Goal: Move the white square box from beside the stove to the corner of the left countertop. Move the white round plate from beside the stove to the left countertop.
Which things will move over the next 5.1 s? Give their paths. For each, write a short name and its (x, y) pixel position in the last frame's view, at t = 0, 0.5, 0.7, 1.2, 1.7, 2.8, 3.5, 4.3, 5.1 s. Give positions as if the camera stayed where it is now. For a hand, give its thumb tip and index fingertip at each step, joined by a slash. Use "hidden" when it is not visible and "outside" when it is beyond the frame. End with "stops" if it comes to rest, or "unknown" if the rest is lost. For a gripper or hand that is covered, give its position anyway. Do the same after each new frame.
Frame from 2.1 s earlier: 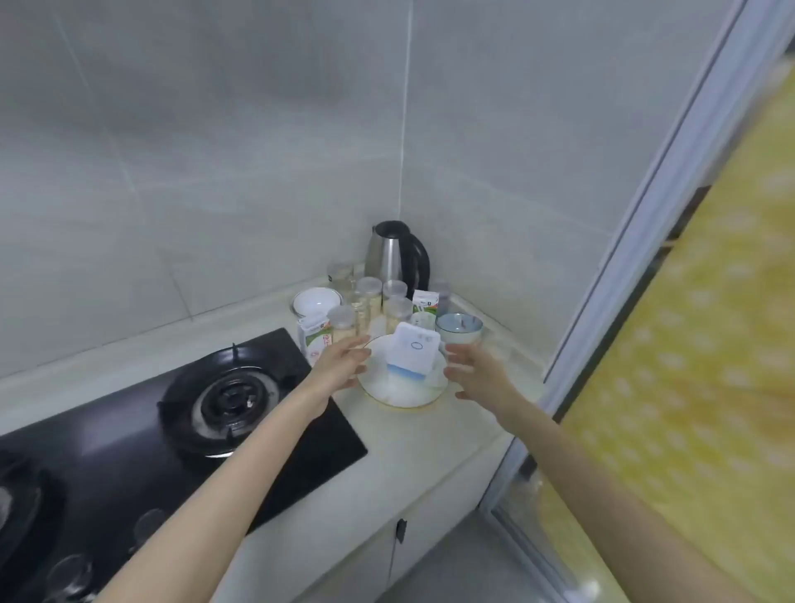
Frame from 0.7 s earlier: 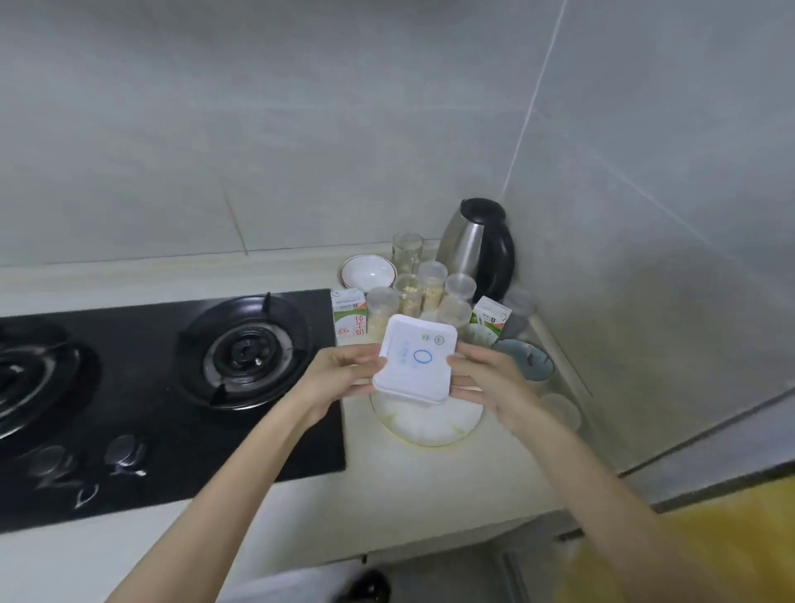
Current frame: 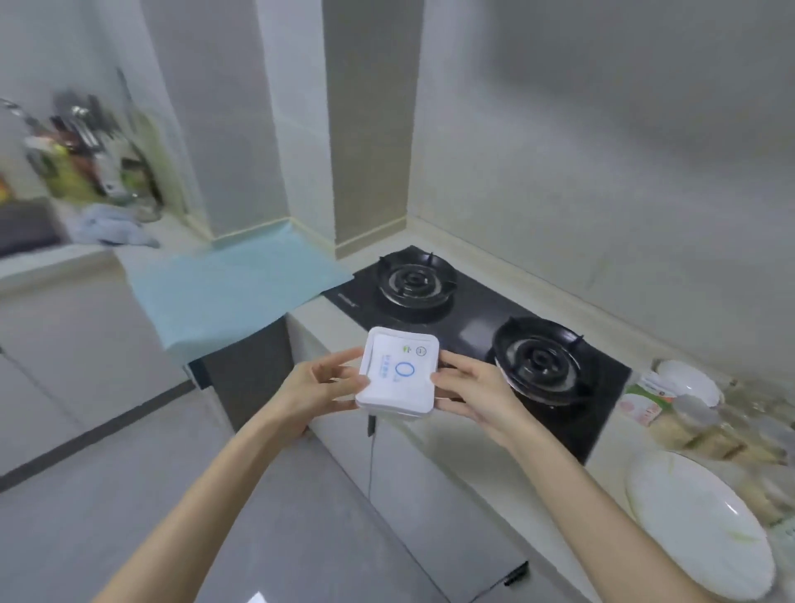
white square lidded box: (399, 372) (2, 363) outside outside outside outside outside outside hidden
left hand: (367, 381)/(369, 353) outside outside outside outside outside outside outside outside
right hand: (431, 378)/(426, 352) (56, 362)/(56, 336) outside outside outside outside outside outside outside

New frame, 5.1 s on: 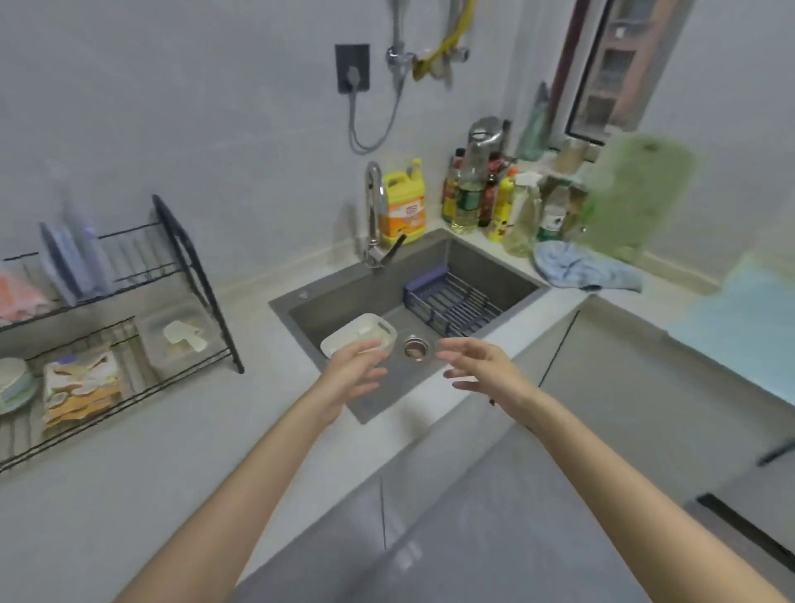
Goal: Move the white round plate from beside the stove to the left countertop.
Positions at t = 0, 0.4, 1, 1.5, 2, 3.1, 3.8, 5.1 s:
left hand: (387, 354)/(385, 342) (631, 332)/(633, 325) outside outside outside outside outside outside
right hand: (443, 355)/(436, 347) (713, 365)/(701, 350) outside outside outside outside outside outside

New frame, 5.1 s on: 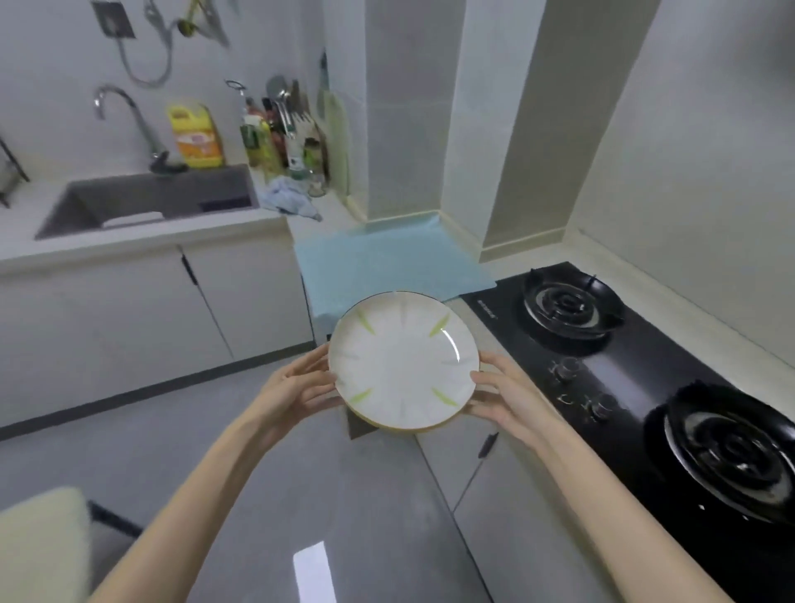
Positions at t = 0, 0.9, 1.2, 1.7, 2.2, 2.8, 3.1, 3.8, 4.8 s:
white round plate with green streaks: (404, 361) (64, 278) outside outside outside outside outside outside outside
left hand: (337, 382)/(341, 346) (0, 312)/outside outside outside outside outside outside outside outside
right hand: (469, 377)/(465, 358) (133, 268)/(127, 257) (55, 236)/(47, 229) outside outside outside outside outside outside

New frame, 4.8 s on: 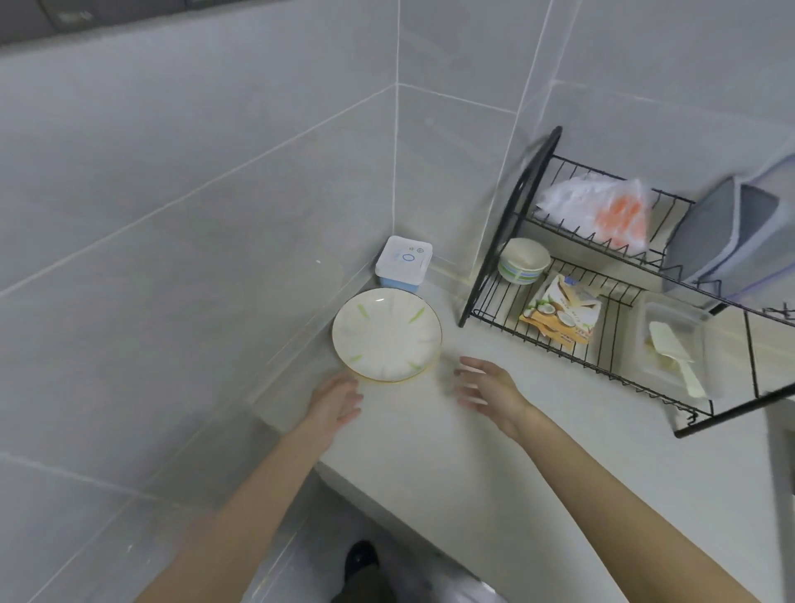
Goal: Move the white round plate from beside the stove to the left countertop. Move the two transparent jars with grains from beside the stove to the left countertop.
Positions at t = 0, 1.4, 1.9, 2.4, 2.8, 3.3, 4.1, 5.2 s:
left hand: (355, 388)/(354, 378) outside unknown

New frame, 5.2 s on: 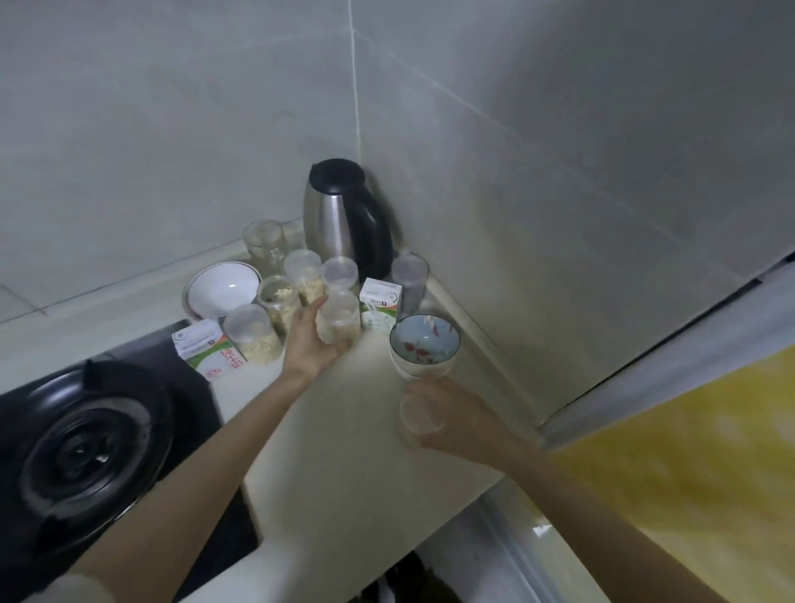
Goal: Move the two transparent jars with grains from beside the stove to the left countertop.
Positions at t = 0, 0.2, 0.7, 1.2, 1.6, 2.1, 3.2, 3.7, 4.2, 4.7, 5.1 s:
transparent jar with grains: (340, 318) (343, 316) (341, 329) (162, 465) outside hidden hidden hidden hidden hidden hidden
transparent jar with grains: (421, 414) (415, 412) (407, 408) (267, 451) outside hidden hidden hidden hidden hidden hidden
left hand: (354, 341)/(329, 303) (371, 331)/(335, 294) (364, 340)/(327, 302) (175, 493)/(92, 457) unknown
right hand: (417, 438)/(405, 385) (410, 432)/(395, 381) (404, 430)/(388, 373) (263, 483)/(247, 411) outside unknown

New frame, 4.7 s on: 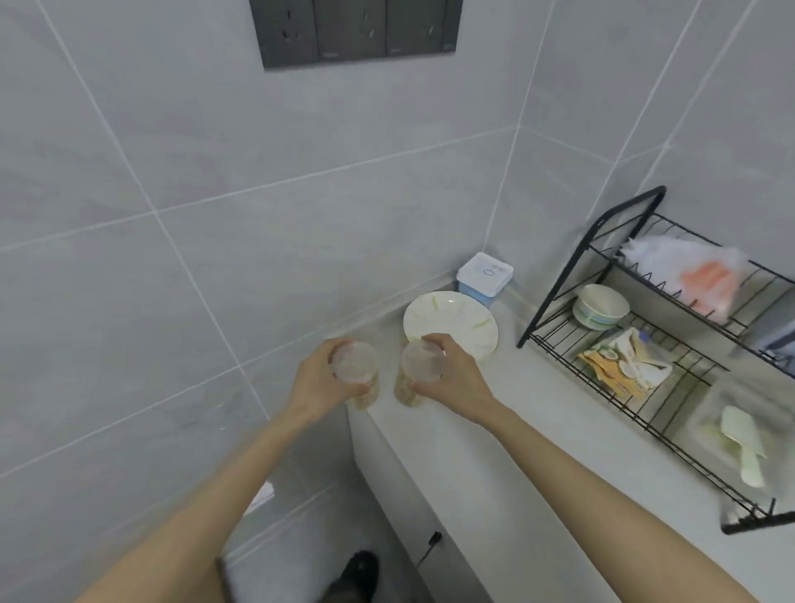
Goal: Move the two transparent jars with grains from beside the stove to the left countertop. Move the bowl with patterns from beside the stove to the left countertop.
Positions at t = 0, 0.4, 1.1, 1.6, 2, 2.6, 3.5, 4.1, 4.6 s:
transparent jar with grains: (358, 372) (356, 342) (357, 328) (353, 339) (353, 339) hidden hidden hidden hidden
transparent jar with grains: (417, 370) (392, 332) (383, 317) (384, 327) (384, 327) hidden hidden hidden hidden
left hand: (372, 387)/(351, 341) (362, 352)/(354, 316) (363, 325)/(356, 298) (451, 354)/(461, 329) (672, 488)/(697, 458) unknown
right hand: (409, 382)/(424, 338) (387, 346)/(394, 314) (391, 324)/(399, 297) (518, 390)/(522, 364) outside unknown

